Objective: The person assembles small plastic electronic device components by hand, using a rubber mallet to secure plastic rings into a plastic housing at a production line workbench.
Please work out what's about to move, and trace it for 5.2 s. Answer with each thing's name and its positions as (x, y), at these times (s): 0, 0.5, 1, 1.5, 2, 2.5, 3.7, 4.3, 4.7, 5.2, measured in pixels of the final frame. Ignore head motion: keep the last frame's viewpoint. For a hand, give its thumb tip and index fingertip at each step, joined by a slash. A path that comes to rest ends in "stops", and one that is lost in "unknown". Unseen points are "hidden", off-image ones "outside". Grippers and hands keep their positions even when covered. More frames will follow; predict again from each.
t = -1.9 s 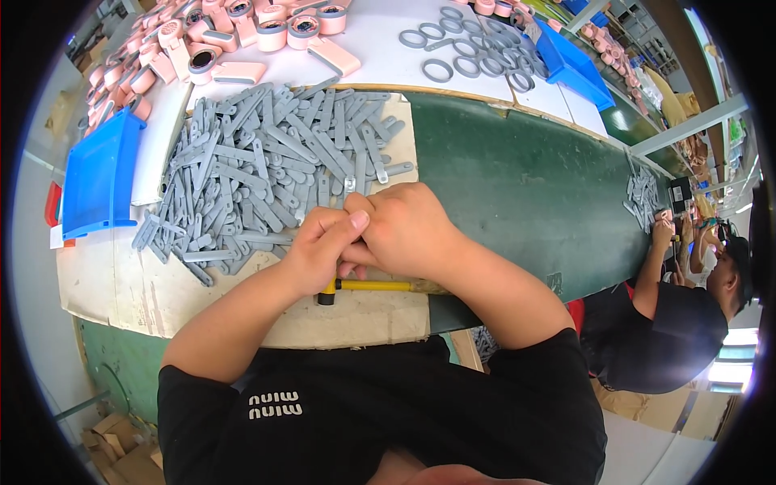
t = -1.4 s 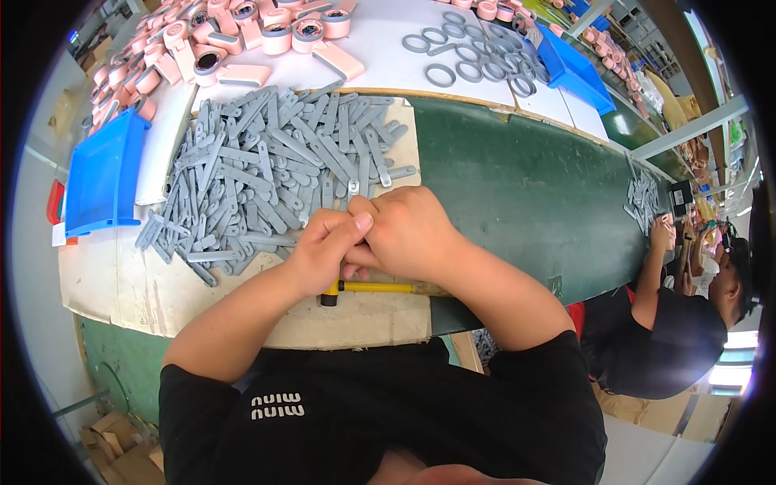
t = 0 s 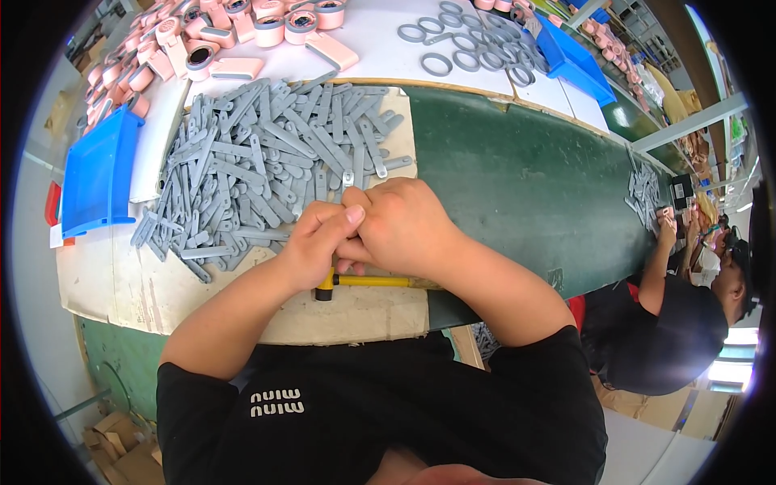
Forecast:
pink handheld fan housing: hidden (608, 206) (608, 206) (608, 206) (608, 206) (608, 206) (608, 206) (604, 195) (404, 252) (276, 357)
left hand: (354, 206)/(359, 255) (358, 224)/(366, 254) (361, 236)/(376, 248) (361, 227)/(371, 249) (363, 226)/(369, 250) (337, 198)/(354, 200) (333, 189)/(396, 186) (315, 383)/(326, 373) (256, 387)/(243, 367) (291, 346)/(291, 332)
right hand: (336, 248)/(367, 217) (341, 249)/(368, 215) (345, 249)/(370, 215) (348, 247)/(369, 214) (348, 246)/(369, 214) (354, 203)/(367, 174) (389, 189)/(398, 190) (597, 189)/(604, 204) (424, 252)/(426, 214) (343, 303)/(338, 288)

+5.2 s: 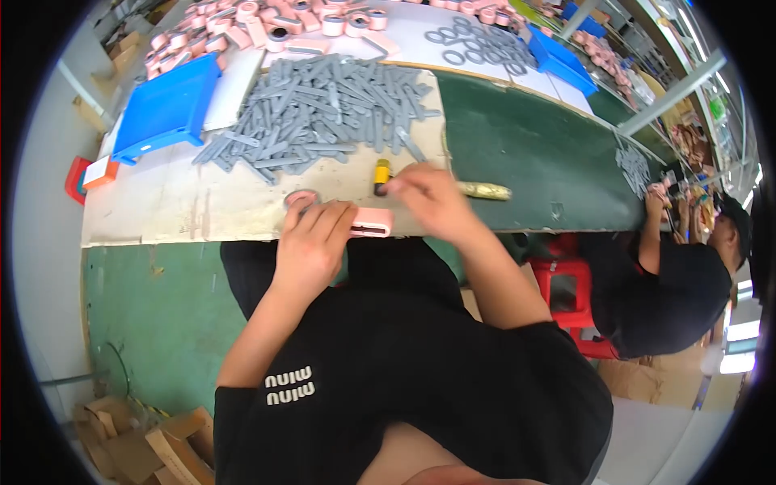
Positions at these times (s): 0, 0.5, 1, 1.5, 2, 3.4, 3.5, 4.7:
yellow and black mallet: (427, 186) (455, 162) (442, 156) (433, 165) (422, 173) (446, 209) (450, 207) (429, 205)
pink handheld fan housing: (342, 218) (350, 203) (352, 201) (355, 203) (353, 206) (358, 201) (357, 201) (374, 192)
gray plastic cover strip: (411, 145) (411, 145) (422, 173) (376, 189) (364, 197) (370, 198) (369, 198) (355, 191)
left hand: (347, 232)/(353, 209) (355, 212)/(359, 189) (366, 213)/(359, 191) (362, 205)/(360, 179) (355, 210)/(350, 193) (363, 208)/(366, 196) (363, 209)/(366, 196) (342, 208)/(346, 190)
right hand: (395, 192)/(389, 188) (442, 172)/(457, 159) (426, 167)/(424, 167) (401, 177)/(402, 178) (393, 185)/(396, 186) (449, 225)/(436, 193) (449, 225)/(434, 193) (438, 218)/(425, 183)

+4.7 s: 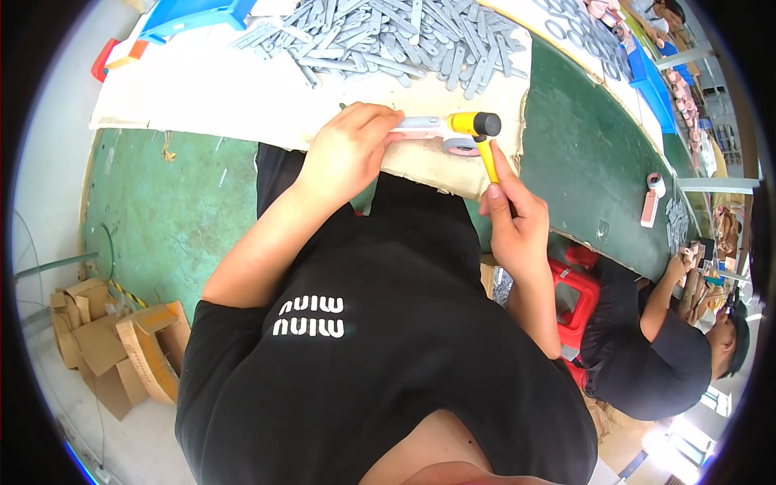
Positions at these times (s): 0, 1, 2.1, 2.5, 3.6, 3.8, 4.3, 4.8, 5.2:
yellow and black mallet: (491, 170) (487, 161) (419, 157) (568, 167) (585, 185) (494, 143) (492, 97) (525, 143) (502, 143)
pink handheld fan housing: (430, 131) (430, 137) (434, 139) (422, 111) (527, 146) (431, 148) (417, 136) (411, 136) (412, 146)
gray plastic cover strip: hidden hidden hidden hidden hidden hidden hidden (456, 130) (433, 146)
left hand: (388, 136)/(399, 118) (386, 149)/(408, 125) (396, 151)/(360, 81) (383, 78)/(384, 85) (446, 168)/(464, 130) (416, 157)/(429, 133) (418, 150)/(426, 112) (412, 150)/(416, 100) (410, 155)/(415, 117)
right hand: (494, 188)/(495, 144) (488, 183)/(485, 139) (434, 187)/(420, 142) (563, 188)/(572, 154) (585, 171)/(559, 154) (487, 138)/(469, 142) (478, 102)/(493, 111) (489, 149)/(485, 145) (467, 157)/(462, 153)

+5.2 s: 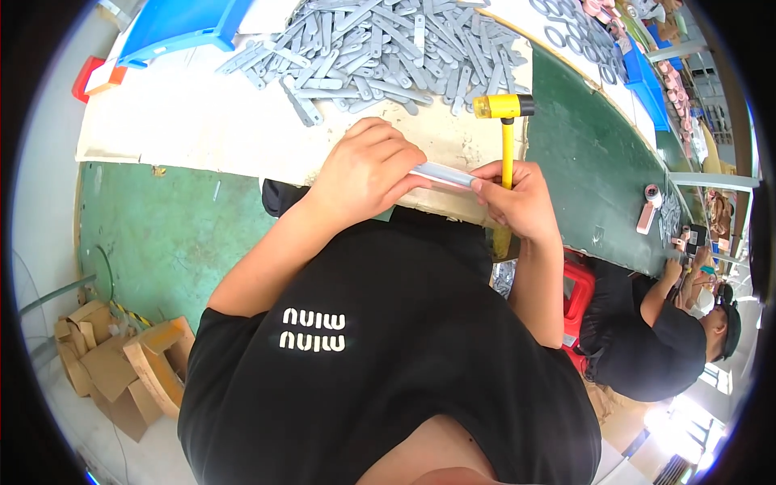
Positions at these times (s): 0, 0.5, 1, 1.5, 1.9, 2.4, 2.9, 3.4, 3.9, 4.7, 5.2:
yellow and black mallet: (507, 167) (486, 175) (486, 178) (513, 221) (493, 213) (517, 219) (528, 223) (505, 196) (517, 196) (472, 212) (552, 187)
pink handheld fan housing: (421, 175) (422, 173) (427, 174) (427, 176) (424, 174) (429, 173) (438, 167) (430, 147) (432, 154) (418, 168) (408, 139)
gray plastic cover strip: (441, 175) (435, 170) (444, 174) (445, 175) (441, 173) (447, 172) (439, 194) (415, 150) (414, 157) (399, 169) hidden
left hand: (420, 186)/(425, 150) (416, 179)/(417, 163) (421, 185)/(433, 171) (413, 180)/(432, 169) (415, 178)/(430, 166) (418, 178)/(433, 166) (417, 171)/(453, 164) (402, 171)/(403, 148) (406, 176)/(408, 160) (406, 179)/(364, 113) (379, 135)/(370, 118)
right hand: (474, 183)/(469, 178) (462, 176)/(463, 168) (467, 180)/(469, 158) (510, 235)/(512, 200) (500, 234)/(503, 199) (506, 234)/(518, 201) (519, 232)/(534, 200) (506, 213)/(507, 171) (498, 207)/(502, 166) (462, 217)/(449, 179) (540, 203)/(551, 172)

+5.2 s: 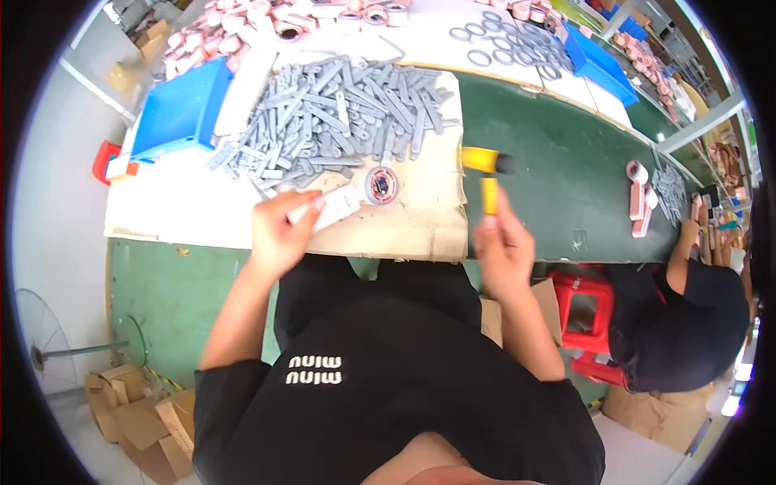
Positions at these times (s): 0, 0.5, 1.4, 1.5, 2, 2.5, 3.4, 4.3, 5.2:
yellow and black mallet: (490, 204) (566, 217) (621, 209) (589, 217) (468, 224) (459, 188) (428, 206) (475, 242) (450, 231)
pink handheld fan housing: (347, 200) (272, 21) hidden hidden hidden hidden hidden hidden hidden
pink handheld fan housing: (637, 192) (637, 192) (592, 169) (543, 171) (356, 211) (353, 218) (366, 213) (370, 214) (381, 203)
gray plastic cover strip: hidden hidden hidden hidden hidden (392, 206) (390, 210) (391, 210) (367, 205)
left hand: (321, 202)/(313, 189) (257, 32)/(257, 25) (323, 161)/(333, 149) (333, 154)/(347, 143) (385, 220)/(392, 175) (370, 224)/(354, 177) (376, 225)/(380, 209) (374, 227)/(378, 211) (356, 227)/(373, 213)
right hand: (483, 223)/(485, 190) (559, 224)/(571, 201) (623, 184)/(611, 172) (590, 191)/(572, 177) (440, 221)/(428, 210) (422, 196)/(422, 200) (413, 203)/(411, 196) (461, 254)/(458, 216) (448, 246)/(448, 208)

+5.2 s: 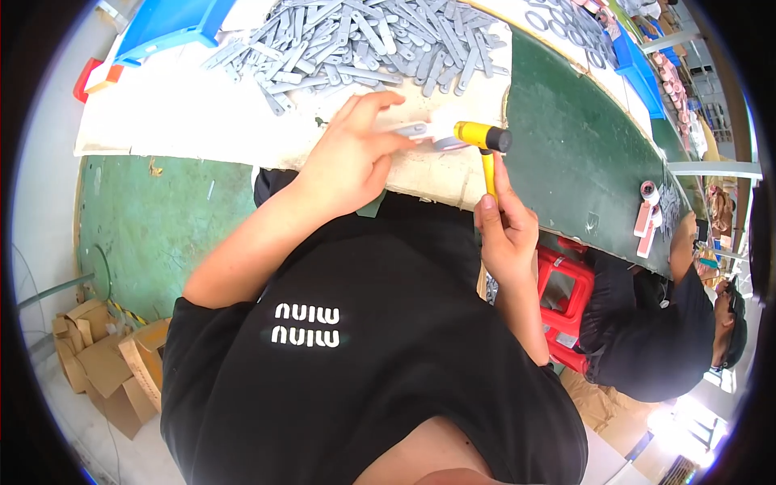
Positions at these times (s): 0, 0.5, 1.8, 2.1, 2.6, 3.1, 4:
yellow and black mallet: (490, 182) (457, 162) (466, 166) (462, 157) (446, 162) (537, 209) (639, 216)
pink handheld fan housing: (424, 132) (411, 133) (407, 132) (409, 133) (406, 131) outside hidden
gray plastic cover strip: (404, 131) (393, 128) (389, 128) (391, 130) (381, 129) hidden hidden
left hand: (384, 154)/(410, 141) (375, 142)/(380, 127) (370, 143)/(382, 125) (381, 143)/(382, 124) (380, 143)/(373, 105) outside (339, 126)/(349, 130)
right hand: (484, 196)/(493, 156) (470, 183)/(472, 136) (477, 187)/(476, 146) (473, 180)/(463, 132) (464, 182)/(449, 137) (531, 218)/(544, 189) (646, 209)/(645, 208)

